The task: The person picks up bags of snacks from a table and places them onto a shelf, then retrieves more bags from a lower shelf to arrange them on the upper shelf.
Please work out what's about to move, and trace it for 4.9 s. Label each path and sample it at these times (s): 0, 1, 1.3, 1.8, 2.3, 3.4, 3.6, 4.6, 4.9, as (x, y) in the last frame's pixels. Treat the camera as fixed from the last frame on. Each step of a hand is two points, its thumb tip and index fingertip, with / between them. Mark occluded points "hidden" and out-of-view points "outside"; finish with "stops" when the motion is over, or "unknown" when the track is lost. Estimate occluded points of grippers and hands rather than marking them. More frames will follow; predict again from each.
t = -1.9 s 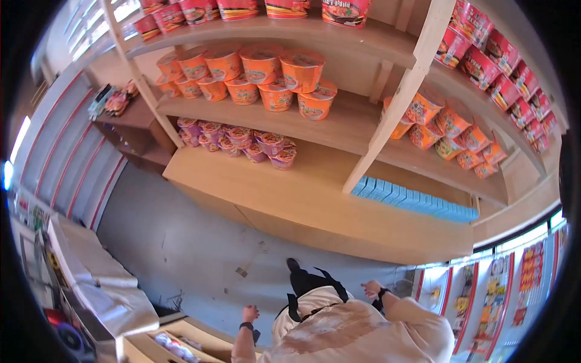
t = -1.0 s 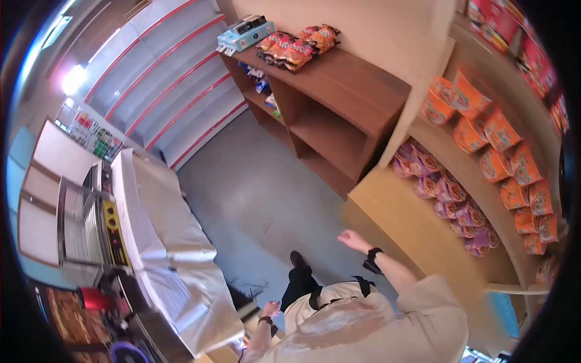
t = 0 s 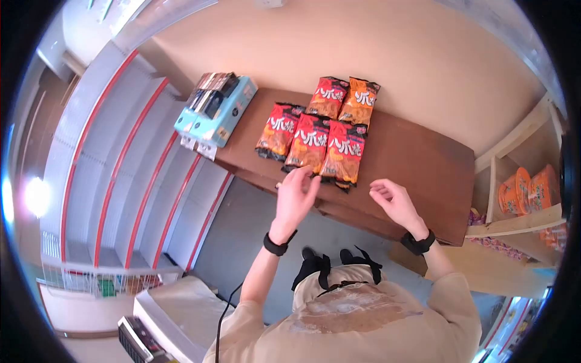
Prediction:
red snack bag: (344, 152) (365, 163) (347, 172) (265, 227) (215, 255) (147, 274) (136, 267) (109, 271) (109, 272)
orange snack bag: hidden (343, 136) (343, 136) (348, 160) (394, 168) (127, 161) (100, 147) (48, 227) (49, 235)
left hand: (317, 179)/(310, 169) (355, 182)/(347, 150) (346, 197)/(334, 162) (276, 239)/(260, 227) (221, 265)/(210, 252) (150, 275)/(147, 276) (139, 268)/(136, 270) (112, 274)/(109, 272) (111, 275)/(109, 274)
right hand: (372, 196)/(373, 189) (371, 167)/(377, 157) (358, 175)/(360, 161) (348, 163)/(366, 148) (396, 173)/(401, 160) (128, 166)/(125, 154) (98, 150)/(98, 138) (48, 225)/(48, 218) (50, 233)/(50, 227)

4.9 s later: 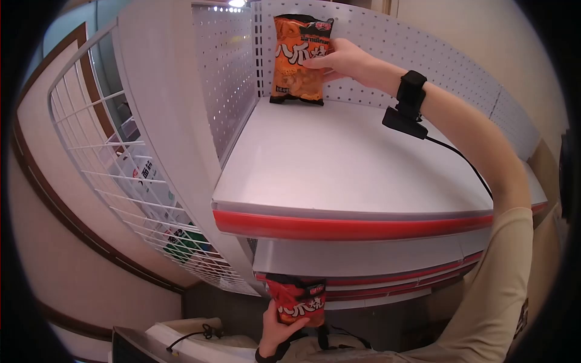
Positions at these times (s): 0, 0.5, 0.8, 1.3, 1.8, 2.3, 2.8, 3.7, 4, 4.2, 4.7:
red snack bag: (298, 301) (307, 306) (313, 306) (373, 300) (415, 300) (512, 240) (402, 70) (356, 67) (365, 66) stops
left hand: (308, 320)/(286, 295) (317, 324)/(297, 301) (321, 326)/(302, 303) (370, 321)/(359, 293) (406, 321)/(407, 294) (365, 313)/(368, 296) (340, 306)/(338, 292) (323, 307)/(322, 293) (322, 309)/(320, 296) (327, 304)/(326, 292) (353, 306)/(352, 301)
right hand: (304, 65)/(308, 58) (297, 66)/(301, 61) (335, 46)/(340, 49) (534, 218)/(524, 206) (407, 322)/(416, 295) (511, 255)/(522, 226) (410, 70)/(403, 63) (369, 65)/(378, 69) (399, 57)/(405, 66) (459, 53)/(457, 68) (472, 309)/(471, 310)

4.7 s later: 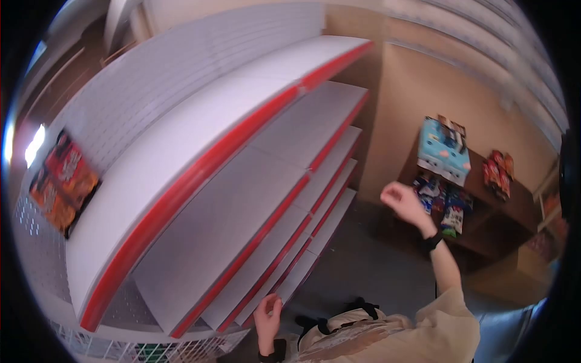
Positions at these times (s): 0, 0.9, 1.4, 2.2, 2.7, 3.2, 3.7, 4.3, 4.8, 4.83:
red snack bag: hidden (495, 169) (495, 169) (504, 178) (495, 198) (478, 222) (455, 242) (413, 278) (349, 298) (345, 298)
red snack bag: hidden hidden hidden (499, 169) (499, 169) (493, 181) (499, 186) (470, 209) (389, 114) (382, 107)
left hand: (278, 301)/(276, 297) (453, 222)/(452, 219) (472, 184)/(471, 182) (484, 204)/(481, 202) (493, 211)/(484, 201) (477, 230)/(465, 228) (455, 249)/(440, 245) (417, 282)/(399, 281) (359, 296)/(341, 302) (357, 296)/(339, 302)
right hand: (384, 197)/(385, 198) (466, 254)/(466, 256) (498, 183)/(500, 186) (503, 188)/(502, 188) (497, 206)/(494, 201) (489, 182)/(489, 180) (500, 185)/(499, 187) (474, 208)/(470, 202) (402, 118)/(389, 105) (397, 109)/(383, 98)

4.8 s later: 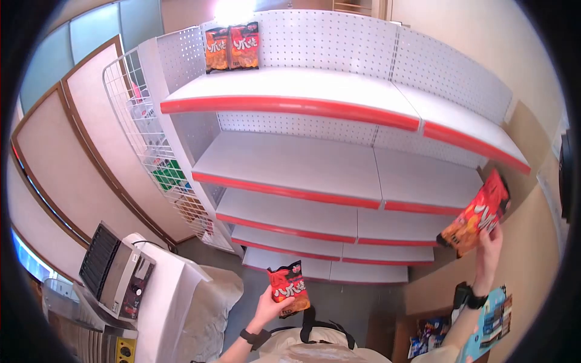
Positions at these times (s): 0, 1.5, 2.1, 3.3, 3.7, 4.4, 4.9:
red snack bag: (289, 289) (241, 212) (235, 211) (309, 231) (324, 239) (361, 32) (317, 41)
red snack bag: (476, 215) (296, 42) (286, 42) stops
left hand: (294, 301)/(283, 288) (243, 225)/(240, 211) (236, 226)/(234, 210) (307, 249)/(307, 225) (314, 256)/(313, 234) (280, 233)/(282, 224) (267, 228)/(268, 221)
right hand: (483, 230)/(485, 213) (302, 40)/(308, 40) (297, 39)/(311, 40) (322, 250)/(327, 231) (325, 250)/(329, 238) (396, 41)/(403, 40) (331, 45)/(340, 47)

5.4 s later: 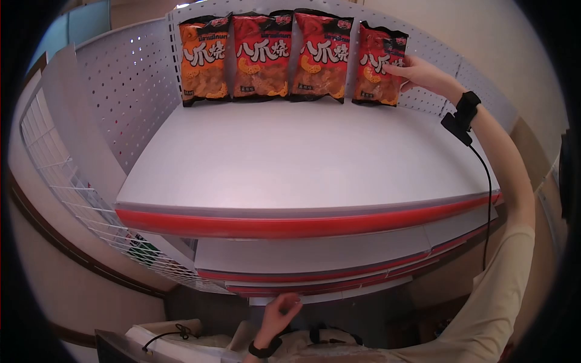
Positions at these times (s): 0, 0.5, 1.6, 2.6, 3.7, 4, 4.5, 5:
red snack bag: hidden hidden hidden (504, 343) (505, 343) (504, 344) (495, 357) outside
left hand: (300, 305)/(295, 296) (290, 310)/(287, 302) (311, 306)/(311, 299) (444, 362)/(448, 357) (490, 345)/(487, 340) (486, 350)/(484, 345) outside/(472, 357) outside/(443, 362)
right hand: (384, 67)/(386, 67) (386, 65)/(389, 66) (524, 173)/(511, 167) outside (485, 359)/(482, 357) (484, 358)/(482, 356) (484, 362)/(486, 359) (483, 349)/(487, 347)

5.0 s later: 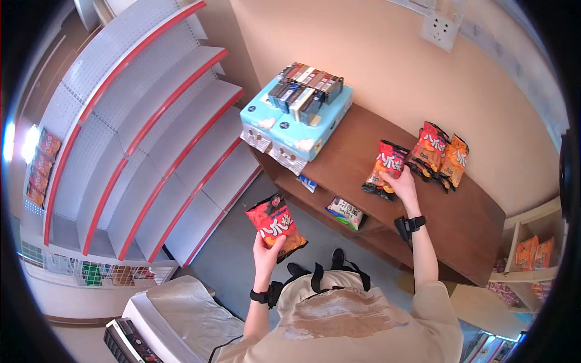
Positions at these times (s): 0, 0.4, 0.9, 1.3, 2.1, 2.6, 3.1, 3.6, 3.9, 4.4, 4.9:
red snack bag: (276, 228) (240, 244) (215, 252) (185, 251) (136, 207) (122, 210) (119, 213) (114, 209) (118, 208) (116, 204) (119, 195)
red snack bag: (387, 169) (397, 171) (366, 167) (227, 150) (113, 39) (61, 102) (61, 112) (60, 112) (56, 119) (54, 120) (47, 128)
left hand: (283, 236)/(274, 226) (255, 250)/(246, 243) (237, 256)/(229, 250) (209, 256)/(202, 254) (161, 216)/(158, 210) (143, 223)/(146, 210) (139, 226)/(143, 214) (136, 222)/(138, 209) (140, 221)/(141, 210) (139, 217)/(140, 207) (141, 209)/(141, 199)
right hand: (381, 173)/(396, 166) (394, 172)/(399, 167) (364, 181)/(372, 161) (228, 163)/(232, 144) (121, 37)/(126, 29) (63, 102)/(69, 90) (62, 109)/(69, 101) (61, 107)/(73, 95) (57, 114)/(70, 102) (56, 109)/(69, 98) (44, 97)/(57, 85)

